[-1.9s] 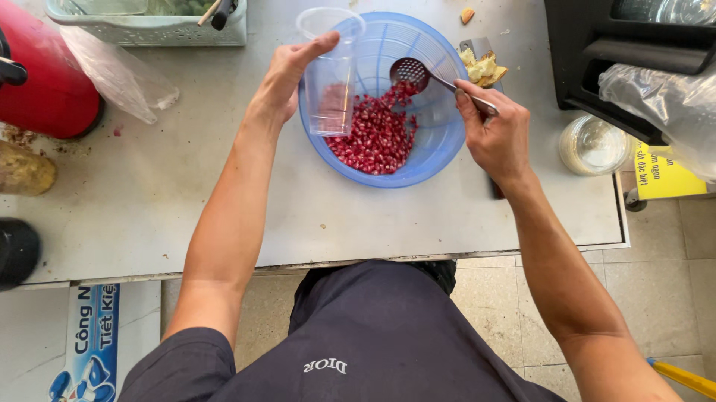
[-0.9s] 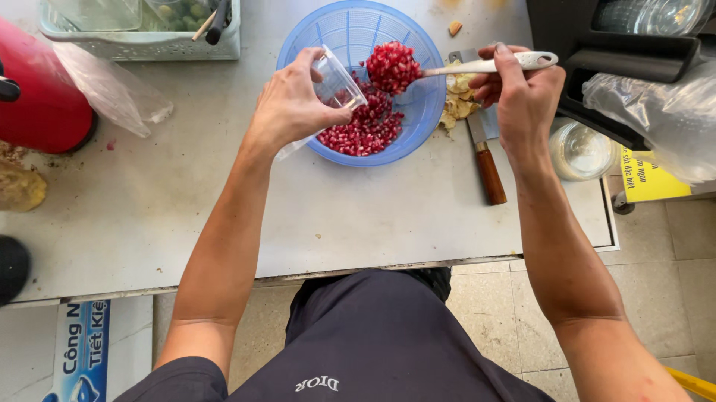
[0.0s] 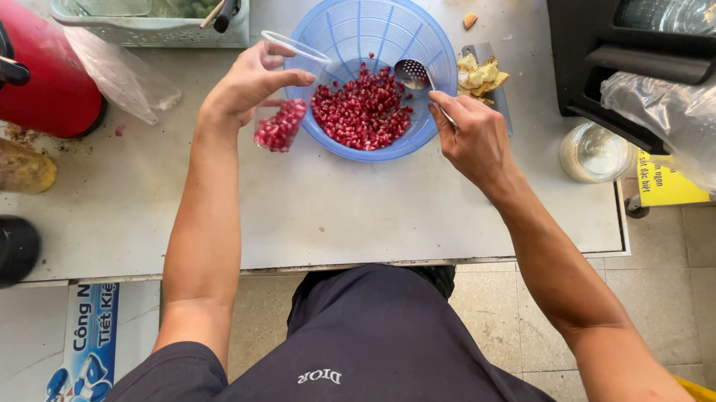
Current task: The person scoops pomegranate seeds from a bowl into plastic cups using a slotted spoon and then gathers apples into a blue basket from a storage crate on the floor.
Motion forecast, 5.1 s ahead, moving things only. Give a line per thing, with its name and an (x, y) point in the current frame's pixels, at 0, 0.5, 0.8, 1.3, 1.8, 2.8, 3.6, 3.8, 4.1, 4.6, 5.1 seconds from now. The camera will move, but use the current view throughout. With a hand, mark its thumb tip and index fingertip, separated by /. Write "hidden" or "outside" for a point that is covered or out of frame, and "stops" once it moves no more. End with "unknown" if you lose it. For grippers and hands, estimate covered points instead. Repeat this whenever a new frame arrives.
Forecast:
blue plastic colander basket: (373, 76) (373, 76) (373, 76) (373, 76) (373, 76) (381, 81) (374, 52) (381, 54) (369, 72) stops
metal slotted spoon: (434, 94) (409, 119) (429, 102) (439, 62) (446, 69) (447, 82) (433, 95) (422, 106) (416, 96) (443, 61) (401, 22)
clear plastic cup: (286, 94) (318, 103) (309, 110) (359, 57) (238, 36) (259, 79) (259, 79) (259, 79) (259, 79) (258, 62) (341, 14)
left hand: (309, 80)/(290, 47) (337, 81)/(317, 56) (336, 103)/(319, 68) (382, 82)/(347, 22) (281, 47)/outside (340, 129)/(334, 115) (349, 106)/(307, 66) (357, 111)/(315, 77) (334, 123)/(314, 115) (296, 71)/(224, 29) (366, 44)/outside
right hand: (433, 108)/(434, 95) (435, 104)/(419, 110) (466, 87)/(448, 89) (475, 74)/(466, 57) (467, 85)/(466, 67) (456, 102)/(458, 83) (449, 103)/(445, 93) (452, 93)/(436, 97) (454, 77)/(436, 83) (487, 35)/(466, 42) (441, 33)/(433, 17)

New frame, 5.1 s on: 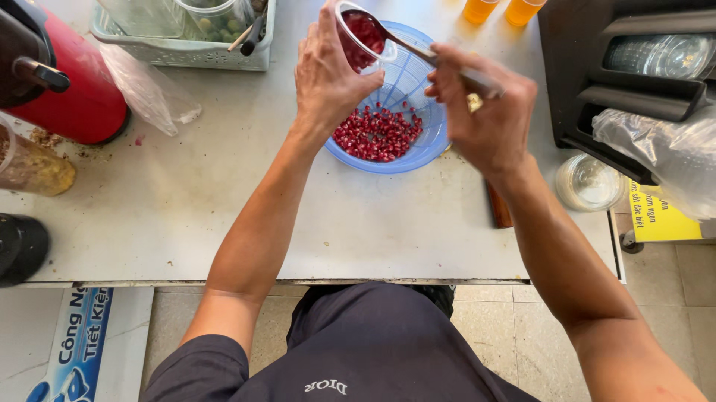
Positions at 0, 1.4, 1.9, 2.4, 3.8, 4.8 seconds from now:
blue plastic colander basket: (386, 100) (385, 97) (421, 98) (400, 99) (391, 103) (397, 101)
metal slotted spoon: (418, 53) (443, 116) (442, 141) (417, 129) (446, 48) (444, 103)
clear plastic cup: (360, 45) (281, 91) (281, 91) (281, 91) (304, 51) (272, 91)
left hand: (381, 72)/(334, 5) (324, 125)/(320, 132) (374, 134)/(367, 135) (346, 134)/(345, 137) (340, 68)/(273, 15) (344, 134)/(330, 112)
right hand: (453, 63)/(446, 49) (451, 130)/(451, 119) (456, 128)/(446, 136) (462, 119)/(445, 121) (462, 84)/(461, 62) (454, 116)/(454, 102)

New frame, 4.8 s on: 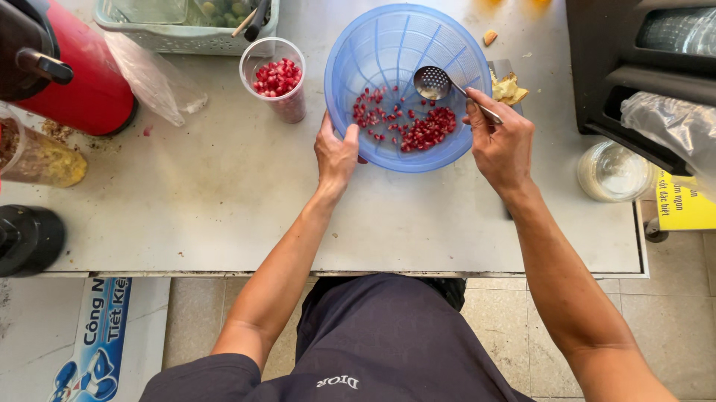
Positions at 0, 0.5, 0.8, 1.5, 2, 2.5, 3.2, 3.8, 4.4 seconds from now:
blue plastic colander basket: (408, 88) (415, 75) (407, 72) (397, 89) stops
metal slotted spoon: (459, 90) (473, 91) (459, 117) (452, 87) (429, 33) (365, 29) (360, 32) (430, 40) (438, 111)
clear plastic cup: (276, 79) (276, 79) (276, 79) (276, 79) (300, 71) (292, 56) (299, 62) (271, 66) (400, 44)
left hand: (352, 124)/(337, 100) (357, 93)/(350, 46) (357, 87)/(343, 42) (324, 117)/(293, 112) (324, 90)/(274, 35) (328, 72)/(261, 17) (333, 83)/(274, 25) (308, 92)/(249, 27) (429, 86)/(391, 0)
right hand: (469, 104)/(469, 88) (480, 109)/(483, 91) (477, 118)/(471, 113) (496, 70)/(478, 73) (478, 6)/(456, 12) (415, 26)/(399, 14) (410, 40)/(397, 25) (482, 43)/(466, 37) (455, 133)/(456, 127)

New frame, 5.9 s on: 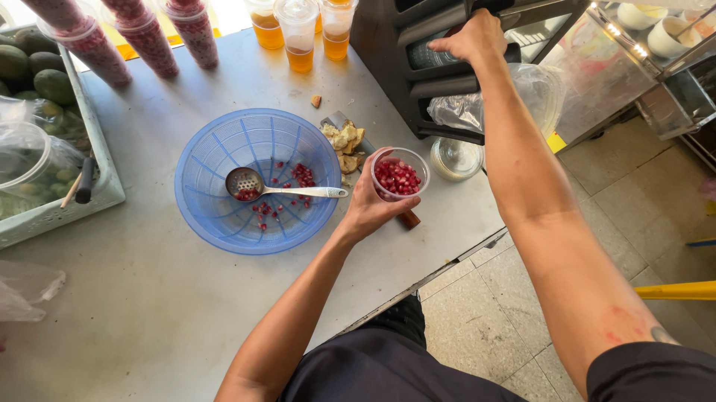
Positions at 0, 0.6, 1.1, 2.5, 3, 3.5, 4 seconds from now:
clear plastic cup: (397, 178) (389, 171) (373, 175) (301, 81) (247, 42) (244, 37) (239, 35)
clear plastic cup lid: hidden (424, 87) (377, 169) (302, 63) (243, 21) (243, 18) (238, 15)
left hand: (417, 203)/(390, 149) (412, 192)/(375, 144) (398, 190)/(358, 149) (334, 94)/(277, 56) (208, 122)/(173, 105) (181, 153)/(167, 149) (189, 153)/(172, 145)
right hand: (435, 46)/(468, 31) (467, 81)/(459, 83) (387, 138)/(391, 146) (305, 144)/(309, 92) (236, 76)/(255, 41) (235, 65)/(257, 35) (239, 68)/(261, 52)

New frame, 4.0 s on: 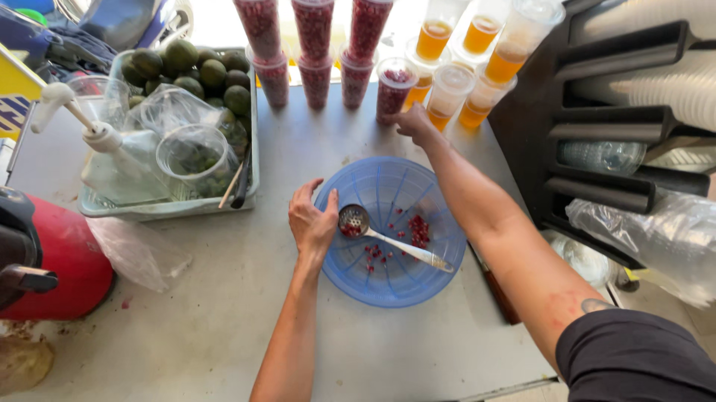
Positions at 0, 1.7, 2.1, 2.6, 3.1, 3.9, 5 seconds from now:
blue plastic colander basket: (388, 231) (388, 231) (388, 231) (388, 231) (388, 231) (447, 163) (441, 180)
metal slotted spoon: (393, 242) (393, 242) (381, 244) (469, 187) (492, 213) hidden (497, 224)
clear plastic cup: (393, 90) (396, 122) stops
clear plastic cup: hidden (611, 187) (301, 176) (294, 200) (264, 219) (345, 222) (390, 202)
left hand: (332, 193)/(320, 181) (580, 214)/(567, 148) (359, 209)/(296, 179) (338, 224)/(283, 194) (306, 243)/(255, 221) (379, 251)/(334, 219) (418, 227)/(365, 191)
right hand: (382, 119)/(403, 108) (686, 283)/(696, 251) (409, 262)/(415, 253) (482, 225)/(484, 217) (495, 224)/(500, 219) (471, 193)/(494, 166) (461, 192)/(493, 174)

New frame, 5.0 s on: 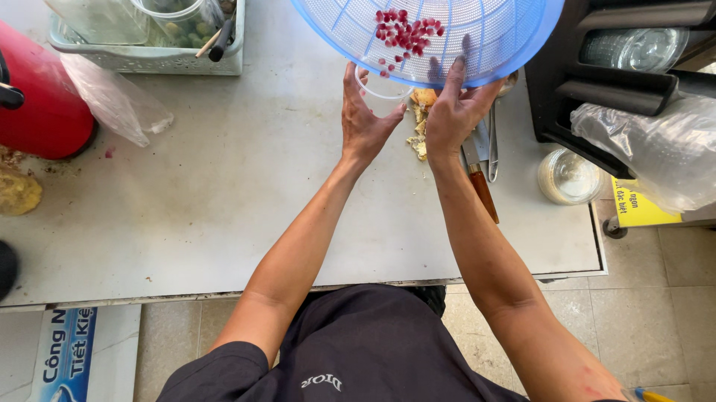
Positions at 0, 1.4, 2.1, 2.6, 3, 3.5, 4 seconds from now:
blue plastic colander basket: (431, 25) (417, 23) (213, 153) stops
clear plastic cup: (385, 85) hidden outside stops
cleaver with wooden handle: (474, 156) (474, 156) (474, 156) (474, 141) (488, 133) (519, 125) (519, 127)
pile of pomegranate peel scraps: (422, 121) (422, 121) (422, 121) (422, 121) (458, 105) (460, 106) (455, 102)
right hand: (459, 68)/(499, 49) (445, 108)/(477, 88) (343, 144)/(345, 135) (467, 191)/(489, 178) (484, 188)/(503, 171) (510, 187)/(531, 169) (498, 187)/(521, 176)

